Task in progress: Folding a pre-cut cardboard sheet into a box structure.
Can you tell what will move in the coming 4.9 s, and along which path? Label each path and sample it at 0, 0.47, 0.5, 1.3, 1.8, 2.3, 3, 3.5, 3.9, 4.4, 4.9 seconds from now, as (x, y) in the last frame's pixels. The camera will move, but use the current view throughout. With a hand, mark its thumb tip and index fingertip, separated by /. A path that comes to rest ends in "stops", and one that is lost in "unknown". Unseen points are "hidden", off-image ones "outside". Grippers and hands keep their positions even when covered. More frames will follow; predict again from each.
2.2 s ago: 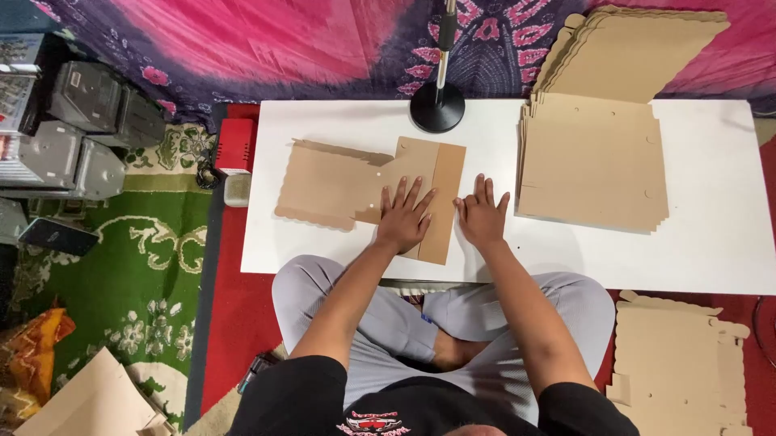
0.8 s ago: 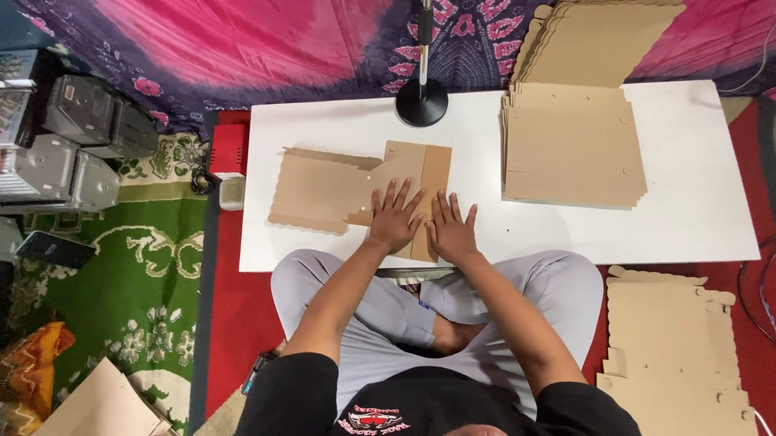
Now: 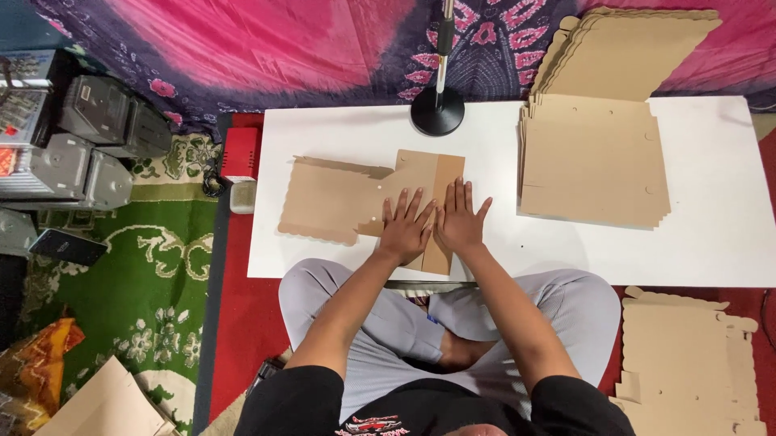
pre-cut brown cardboard box sheet: (380, 206) (379, 203) (379, 204) (380, 205) (380, 204) (382, 204) (382, 205) (383, 204) (384, 205) (386, 207) (395, 214)
left hand: (431, 225)/(434, 203) (430, 225)/(435, 202) (430, 226)/(435, 202) (432, 225)/(435, 201) (432, 225)/(436, 201) (433, 226)/(435, 204) (433, 227)/(432, 200) (434, 226)/(433, 199) (435, 226)/(434, 199) (437, 227)/(435, 204) (469, 252)/(459, 224)
right hand: (440, 206)/(450, 184) (433, 259)/(443, 236) (433, 259)/(443, 237) (447, 171)/(453, 152) (443, 173)/(451, 150) (437, 200)/(438, 187) (436, 205)/(445, 186) (441, 194)/(448, 177) (456, 206)/(462, 189) (456, 245)/(458, 224) (469, 231)/(475, 212)

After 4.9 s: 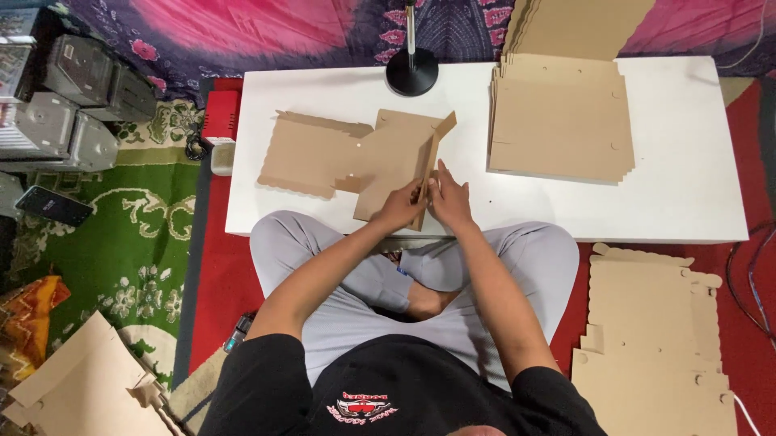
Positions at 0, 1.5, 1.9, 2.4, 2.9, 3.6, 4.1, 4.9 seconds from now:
pre-cut brown cardboard box sheet: (361, 162) (374, 153) (371, 152) (376, 152) (376, 148) (361, 149) (355, 150) (348, 129)
left hand: (433, 199)/(426, 175) (426, 238)/(437, 219) (436, 225)/(443, 212) (422, 228)/(440, 209) (418, 233)/(430, 219) (421, 201)/(423, 176) (419, 202)/(420, 172) (390, 184)/(400, 158)
right hand: (431, 177)/(440, 161) (467, 139)/(466, 142) (468, 148)/(469, 139) (478, 153)/(477, 143) (477, 152)/(477, 143) (446, 144)/(450, 144) (436, 158)/(434, 154) (419, 172)/(419, 162)

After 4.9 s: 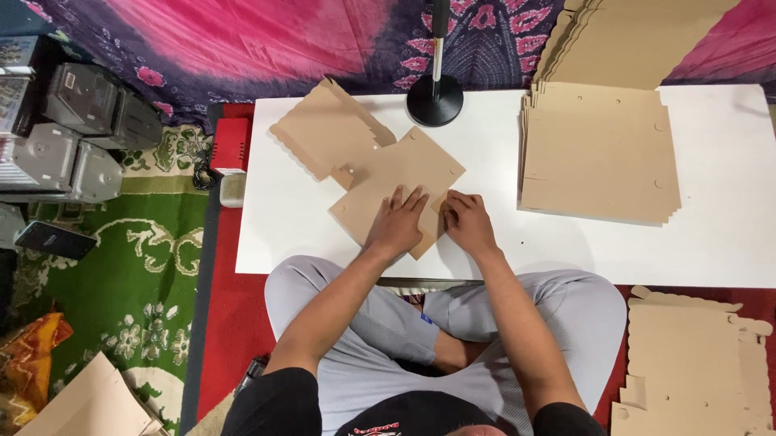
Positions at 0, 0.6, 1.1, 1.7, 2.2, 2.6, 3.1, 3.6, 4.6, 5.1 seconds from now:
left hand: (415, 225)/(425, 197) (434, 220)/(438, 201) stops
right hand: (447, 214)/(446, 201) (439, 221)/(439, 209) (440, 223)/(442, 199) (453, 232)/(451, 209) (454, 234)/(455, 215) (445, 232)/(446, 207) (445, 231)/(446, 203) (457, 232)/(459, 222) (454, 231)/(451, 209) (460, 237)/(460, 226)

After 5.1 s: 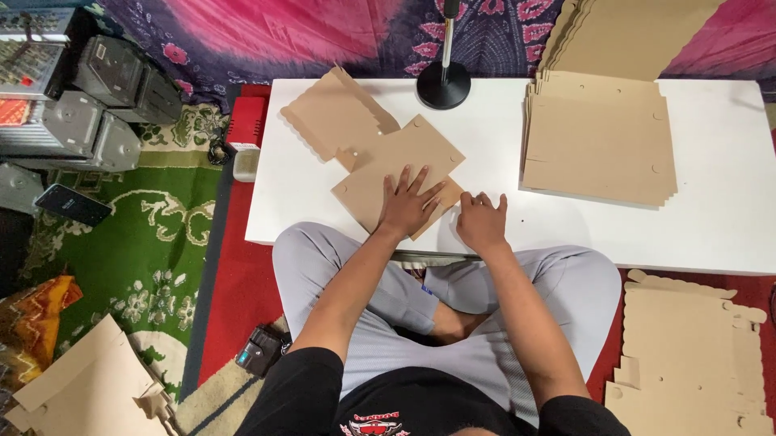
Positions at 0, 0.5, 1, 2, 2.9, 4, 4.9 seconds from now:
pre-cut brown cardboard box sheet: (373, 149) (374, 148) (375, 148) (374, 149) (362, 171) (369, 167) (370, 170)
right hand: (464, 215)/(465, 206) (457, 210)/(456, 190) (460, 212)/(449, 175) (466, 215)/(460, 180) (448, 206)/(466, 171) (454, 212)/(476, 170) (462, 211)/(470, 172)

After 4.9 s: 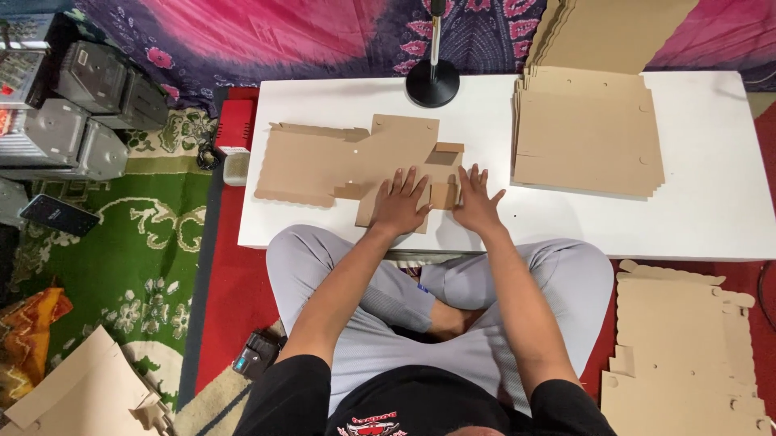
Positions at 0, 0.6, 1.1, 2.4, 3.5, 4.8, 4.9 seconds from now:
pre-cut brown cardboard box sheet: (360, 168) (377, 177) (386, 179) (386, 175) stops
left hand: (431, 203)/(427, 178) (444, 253)/(448, 200) (433, 248)/(440, 198) (424, 193)/(422, 187) (423, 203)/(417, 190) (390, 205)/(398, 194) (393, 205)/(398, 194)
right hand: (453, 207)/(460, 168) (467, 195)/(473, 173) (477, 192)/(484, 171) (455, 181)/(459, 174) (448, 199)/(447, 182) (442, 207)/(439, 190) (441, 207)/(438, 190)

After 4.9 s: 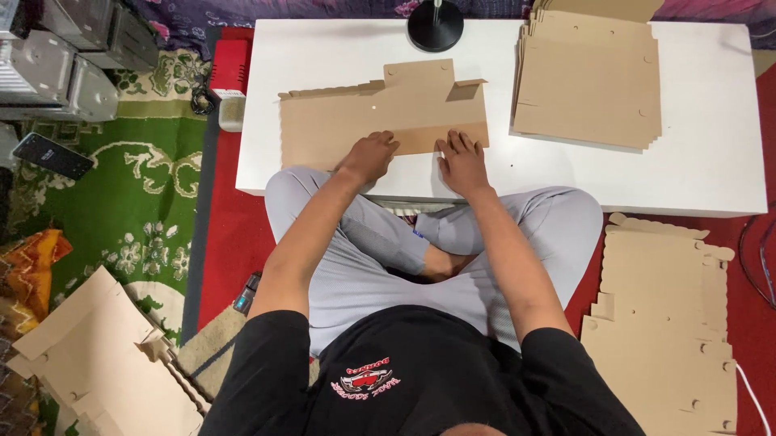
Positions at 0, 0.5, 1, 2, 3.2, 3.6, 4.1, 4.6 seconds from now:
left hand: (391, 157)/(397, 146) (398, 162)/(404, 158) (409, 157)/(408, 140) (405, 158)/(403, 144) (398, 153)/(393, 142) (401, 154)/(394, 142) (407, 158)/(398, 146) (408, 156)/(397, 144)
right hand: (439, 159)/(437, 142) (422, 167)/(425, 145) (425, 160)/(420, 152) (422, 170)/(415, 149) (428, 162)/(426, 156) (449, 151)/(453, 152) (426, 156)/(434, 164) (446, 148)/(453, 153)

